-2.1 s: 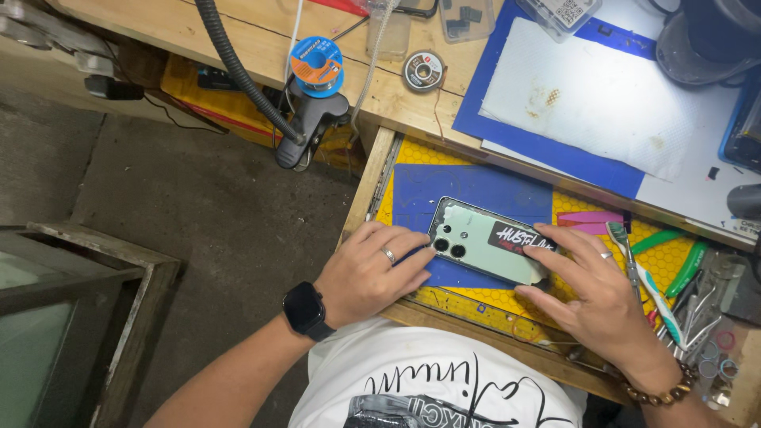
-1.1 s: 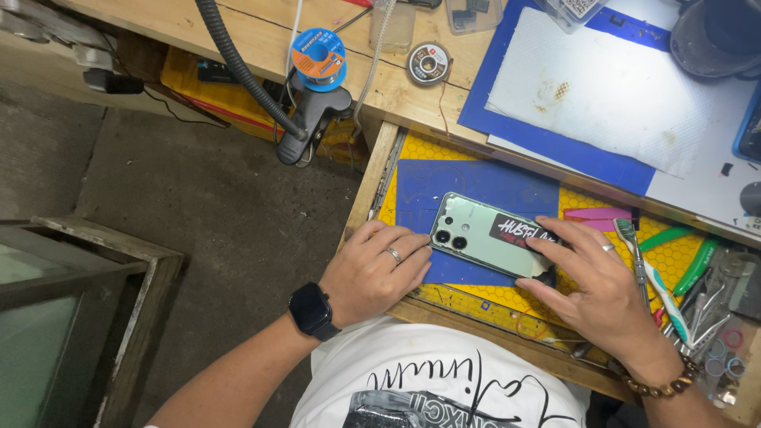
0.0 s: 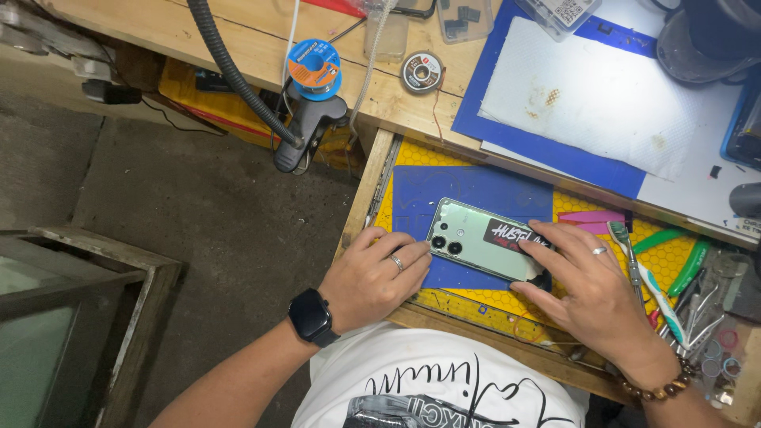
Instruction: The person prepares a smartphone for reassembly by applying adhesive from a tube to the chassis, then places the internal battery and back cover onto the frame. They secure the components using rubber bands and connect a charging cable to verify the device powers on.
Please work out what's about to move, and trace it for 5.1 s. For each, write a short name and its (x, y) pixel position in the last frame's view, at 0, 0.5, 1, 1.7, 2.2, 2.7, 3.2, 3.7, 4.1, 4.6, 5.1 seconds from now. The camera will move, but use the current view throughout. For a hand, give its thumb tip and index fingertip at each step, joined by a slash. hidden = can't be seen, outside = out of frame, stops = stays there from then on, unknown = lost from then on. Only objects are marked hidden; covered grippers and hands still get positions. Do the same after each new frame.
mint green smartphone: (490, 244) (493, 243) (496, 245) (504, 244) (504, 244) (506, 246) (508, 245) (507, 248) (495, 245) (489, 250) (489, 248)
left hand: (420, 277)/(427, 257) (424, 266)/(443, 244) (448, 264)/(457, 241) (465, 266)/(475, 237) (467, 265)/(479, 234) (483, 266)/(498, 235) (491, 268)/(511, 234) (484, 267)/(505, 233) (452, 261)/(471, 230) (432, 263)/(444, 174) (423, 257)/(451, 187)
right hand: (517, 289)/(527, 243) (515, 287)/(548, 215) (518, 289)/(555, 218) (545, 315)/(575, 269) (532, 307)/(538, 276) (539, 295)/(537, 267) (533, 286)/(535, 259) (507, 279)/(526, 233) (501, 282)/(513, 233) (466, 279)/(456, 216) (455, 272)/(434, 236)

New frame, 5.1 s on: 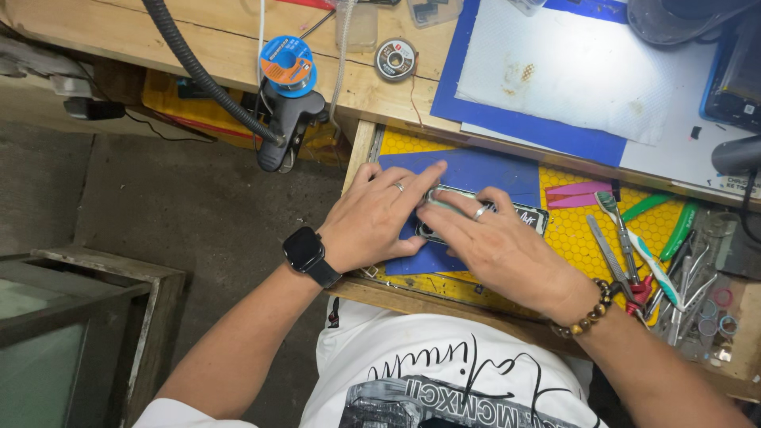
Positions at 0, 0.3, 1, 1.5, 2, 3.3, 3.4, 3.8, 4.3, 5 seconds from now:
mint green smartphone: (482, 222) (484, 223) (493, 220) (498, 221) (501, 220) (501, 221) (495, 222) (494, 222) (485, 217) (517, 193)
left hand: (419, 238)/(439, 165) (413, 243)/(438, 202) (453, 238)/(459, 208) (497, 249)/(512, 223) (515, 255)/(530, 229) (474, 246)/(506, 221) (469, 249)/(500, 223) (461, 250)/(501, 219) (469, 220)/(499, 207) (517, 200)/(518, 179)
right hand: (450, 249)/(426, 216) (445, 265)/(422, 233) (495, 249)/(522, 198) (527, 254)/(557, 201) (550, 237)/(555, 205) (509, 261)/(524, 222) (503, 260)/(519, 223) (505, 252)/(513, 224) (527, 230)/(520, 206) (520, 223)/(513, 200)

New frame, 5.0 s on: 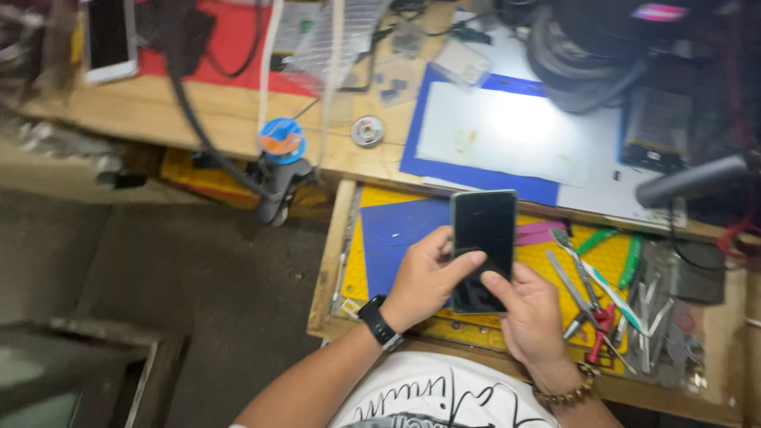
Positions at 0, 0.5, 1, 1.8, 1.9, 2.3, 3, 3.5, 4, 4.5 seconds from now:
mint green smartphone: (483, 251) (465, 228) (487, 253) (496, 279) (497, 280) (511, 285) (535, 278) (499, 250) (470, 243) (464, 230)
tan rubber band: (527, 333) (527, 333) (546, 327) (587, 286) (593, 285) (587, 275) (590, 284) (545, 259) (517, 258) (520, 255)
left hand: (480, 256)/(480, 239) (465, 228)/(462, 208) (487, 251)/(491, 229) (500, 269)/(517, 246) (500, 271)/(516, 249) (509, 283)/(515, 255) (527, 295)/(548, 257) (495, 245)/(497, 215) (472, 224)/(465, 195) (467, 211)/(459, 181)
right hand: (489, 278)/(483, 258) (520, 294)/(516, 286) (526, 335)/(532, 332) (705, 294)/(698, 282) (726, 306)/(731, 290) (571, 305)/(587, 267) (535, 320)/(566, 246) (556, 332)/(571, 336) (529, 407)/(536, 388) outside/(535, 401)

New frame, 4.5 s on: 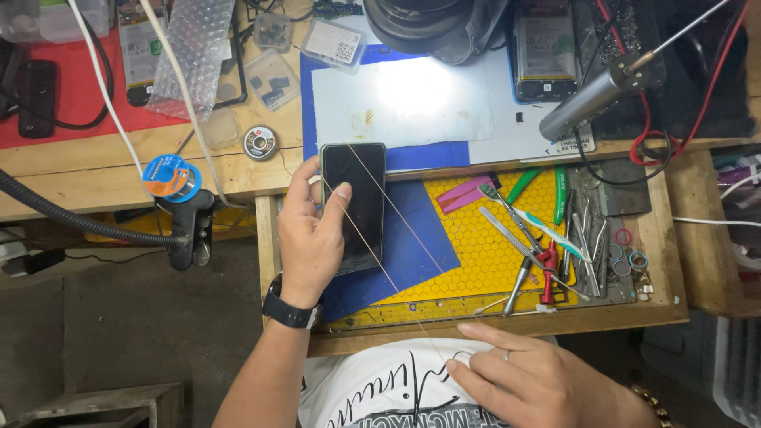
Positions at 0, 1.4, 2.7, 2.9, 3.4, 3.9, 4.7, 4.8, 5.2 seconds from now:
mint green smartphone: (353, 209) (412, 183) (381, 189) (389, 219) (397, 237) (372, 221) (376, 239) (380, 239) (424, 203)
tan rubber band: (386, 232) (406, 170) (389, 182) (400, 208) (417, 260) (401, 236) (399, 227) (402, 227) (412, 173)
left hand: (347, 189)/(330, 158) (398, 175)/(367, 149) (355, 176)/(335, 150) (372, 209)/(350, 181) (389, 224)/(372, 198) (362, 208)/(341, 180) (355, 217)/(345, 191) (357, 217)/(349, 190) (377, 182)/(381, 160)
right hand: (481, 400)/(459, 365) (422, 307)/(413, 280) (480, 251)/(482, 222) (494, 232)/(503, 206) (473, 349)/(478, 337) (509, 326)/(507, 297) (555, 282)/(543, 263) (553, 281)/(542, 262) (490, 273)/(495, 261)

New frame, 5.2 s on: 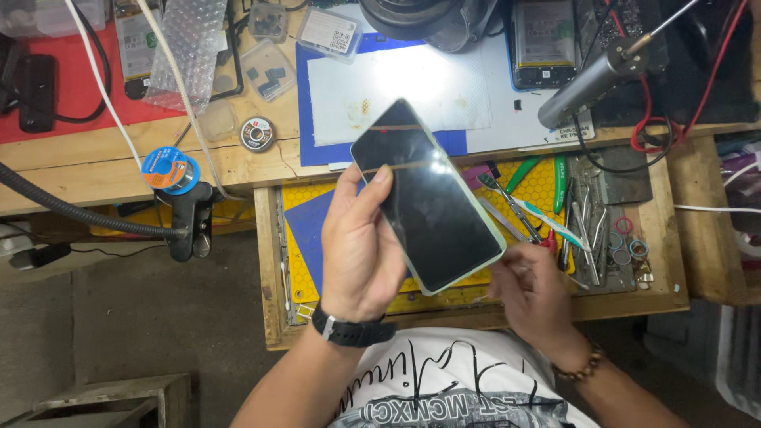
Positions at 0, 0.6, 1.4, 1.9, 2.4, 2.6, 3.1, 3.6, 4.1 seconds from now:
mint green smartphone: (428, 196) (388, 141) (411, 193) (419, 195) (431, 213) (435, 219) (421, 224) (398, 231) (381, 242)
tan rubber band: (416, 166) (392, 131) (411, 176) (420, 182) (432, 199) (435, 205) (423, 209) (399, 217) (384, 226)
left hand: (381, 175)/(385, 153) (373, 142)/(332, 127) (385, 176)/(369, 151) (397, 182)/(376, 160) (414, 202)/(381, 155) (406, 206)/(388, 161) (390, 209)/(371, 177) (370, 215)/(352, 182) (366, 221)/(364, 188)
right hand: (494, 267)/(499, 255) (428, 312)/(418, 308) (471, 223)/(467, 213) (461, 262)/(472, 212) (473, 279)/(484, 220) (477, 278)/(482, 223) (465, 281)/(469, 231) (441, 288)/(444, 237) (591, 241)/(595, 232)

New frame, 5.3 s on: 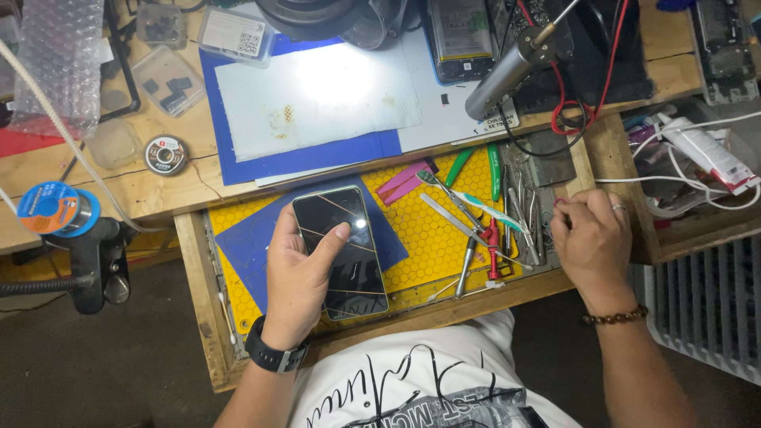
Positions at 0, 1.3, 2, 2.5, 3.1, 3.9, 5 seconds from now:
mint green smartphone: (340, 252) (375, 273) (378, 278) (368, 247) (344, 214) (340, 215) (335, 211)
tan rubber band: (345, 243) (378, 264) (383, 269) (375, 235) (343, 202) (338, 204) (333, 196)
small red rubber band: (559, 204) hidden (421, 206) (437, 234) (412, 236) (393, 250) (385, 243)
left hand: (346, 226)/(329, 197) (376, 231)/(386, 210) (383, 238)/(388, 214) (355, 214)/(347, 186) (319, 198)/(303, 184) (314, 202)/(300, 190) (303, 200)/(284, 180)
right hand: (555, 210)/(558, 207) (405, 223)/(400, 211) (436, 219)/(447, 204) (435, 242)/(430, 225) (404, 253)/(419, 214) (376, 270)/(381, 224) (453, 223)/(425, 210)

